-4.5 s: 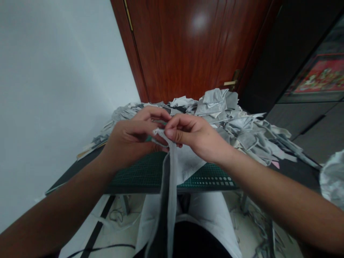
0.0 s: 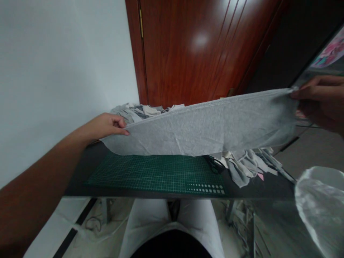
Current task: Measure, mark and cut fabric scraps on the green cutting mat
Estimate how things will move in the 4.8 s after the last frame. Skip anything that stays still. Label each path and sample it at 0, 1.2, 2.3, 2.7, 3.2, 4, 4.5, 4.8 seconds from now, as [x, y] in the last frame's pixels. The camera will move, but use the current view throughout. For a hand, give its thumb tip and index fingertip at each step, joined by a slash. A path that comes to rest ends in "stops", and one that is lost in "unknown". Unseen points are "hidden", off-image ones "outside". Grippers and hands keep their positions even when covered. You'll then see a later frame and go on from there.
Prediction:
long grey fabric strip: [202, 129] [148, 165] [154, 156] stops
black scissors: [214, 162] hidden [213, 152] [215, 155] [222, 164] [230, 208] [212, 214] [212, 219]
left hand: [128, 134]/[122, 131] [106, 138]/[102, 139] [186, 163]/[192, 156] [199, 167]/[202, 158] [208, 184]/[214, 175] [197, 182]/[198, 180] [197, 180]/[197, 180] [195, 174]/[196, 176]
right hand: [288, 91]/[301, 94] [204, 148]/[207, 146] [219, 161]/[217, 157] [220, 166]/[221, 165] [224, 167]/[224, 172] [236, 219]/[230, 228] [217, 226]/[214, 241] [218, 229]/[215, 245]

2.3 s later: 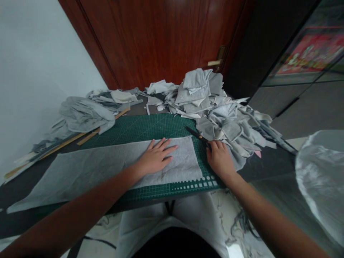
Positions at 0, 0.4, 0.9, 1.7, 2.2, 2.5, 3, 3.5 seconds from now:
long grey fabric strip: [116, 165] [116, 165] [116, 165] [116, 165] [116, 165] [124, 165] [127, 168] [131, 171]
black scissors: [201, 138] [204, 140] [211, 154] [225, 223] [204, 223] [205, 230] [203, 227] [198, 223]
left hand: [170, 157]/[176, 147] [185, 159]/[189, 147] [197, 179]/[203, 166] [184, 180]/[185, 176] [183, 177]/[184, 177] [181, 171]/[182, 172] [179, 175]/[182, 175] [183, 177]/[183, 179]
right hand: [208, 148]/[207, 143] [210, 153]/[212, 150] [214, 158]/[214, 162] [229, 245]/[223, 242] [205, 252]/[205, 256] outside outside outside

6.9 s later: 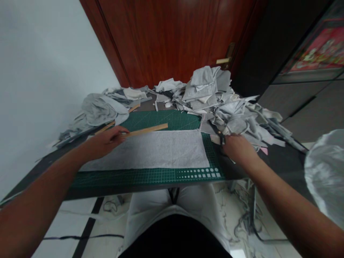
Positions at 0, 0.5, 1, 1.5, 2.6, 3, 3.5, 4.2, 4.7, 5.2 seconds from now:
wooden ruler: hidden [162, 154] [173, 155] [182, 156] stops
pink tailor's chalk: [264, 150] [264, 150] [264, 150] [264, 150] hidden hidden [269, 152] [270, 153] [188, 145] [184, 148]
right hand: [221, 144]/[223, 144] [178, 144]/[177, 137] [167, 198]/[167, 165] [183, 197]/[177, 166] [263, 151]/[261, 148] [268, 156]/[267, 154] [269, 152]/[266, 151] [266, 156]/[269, 155] [188, 148]/[187, 146] [185, 151]/[183, 148]

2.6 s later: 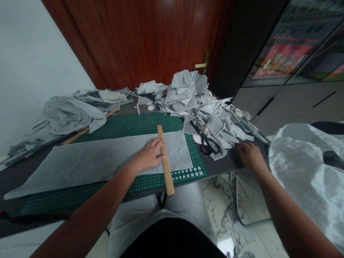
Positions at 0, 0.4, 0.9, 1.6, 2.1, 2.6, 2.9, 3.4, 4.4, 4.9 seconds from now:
pink tailor's chalk: hidden hidden [243, 148] [244, 149] [171, 149] [169, 152] [169, 152] [169, 152] [167, 135] [167, 131]
left hand: [164, 155]/[165, 147] [165, 159]/[165, 146] [167, 161]/[165, 145] [168, 164]/[166, 145] [168, 166]/[165, 146] stops
right hand: [238, 147]/[236, 144] [242, 151]/[241, 149] [242, 148]/[240, 147] [239, 152]/[241, 150] [171, 151]/[170, 149] [169, 154]/[167, 152] [169, 156]/[167, 152] [170, 155]/[167, 152] [168, 139]/[165, 136] [167, 134]/[165, 132]

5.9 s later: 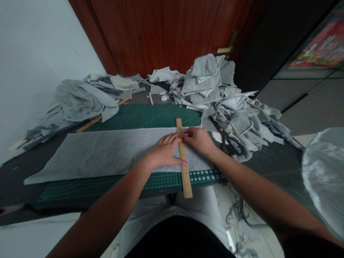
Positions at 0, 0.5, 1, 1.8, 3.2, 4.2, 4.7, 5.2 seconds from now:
wooden ruler: [183, 158] [183, 158] [183, 158] [183, 158] [183, 158] [183, 156] [178, 157] [166, 159]
pink tailor's chalk: [185, 135] [184, 135] [184, 135] [186, 146] [192, 172] [266, 152] [265, 150] [268, 153]
left hand: [186, 164]/[181, 140] [186, 164]/[182, 139] [186, 163]/[183, 139] [186, 163]/[182, 141] [186, 163]/[182, 139] [181, 156]/[182, 142] [170, 151]/[171, 143] [167, 152]/[167, 149]
right hand: [183, 136]/[183, 135] [182, 137]/[182, 136] [184, 139]/[181, 136] [186, 149]/[183, 146] [190, 175]/[187, 173] [262, 154]/[263, 150] [264, 149]/[265, 151] [231, 160]/[229, 155]

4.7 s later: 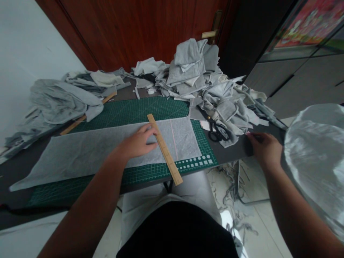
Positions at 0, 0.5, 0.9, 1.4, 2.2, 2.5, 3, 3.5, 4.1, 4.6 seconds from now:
black scissors: [212, 124] [212, 124] [212, 123] [213, 122] [191, 199] [189, 206] [184, 202] [184, 200] stops
wooden ruler: [164, 149] [152, 152] stops
left hand: [158, 144]/[159, 137] [155, 146]/[155, 142] [163, 163]/[162, 159] [170, 164]/[170, 161] [170, 161]/[170, 162] [170, 160]/[169, 162] [170, 161]/[169, 163] [171, 163]/[170, 162] [172, 161]/[170, 164] [172, 161]/[171, 165]
right hand: [248, 133]/[250, 135] [216, 146]/[215, 142] [219, 137]/[221, 132] [217, 134]/[223, 135] [198, 226]/[198, 225] [195, 246]/[196, 240] [184, 232]/[187, 227] [186, 223]/[184, 228] [184, 227]/[186, 230] [183, 229]/[186, 232]

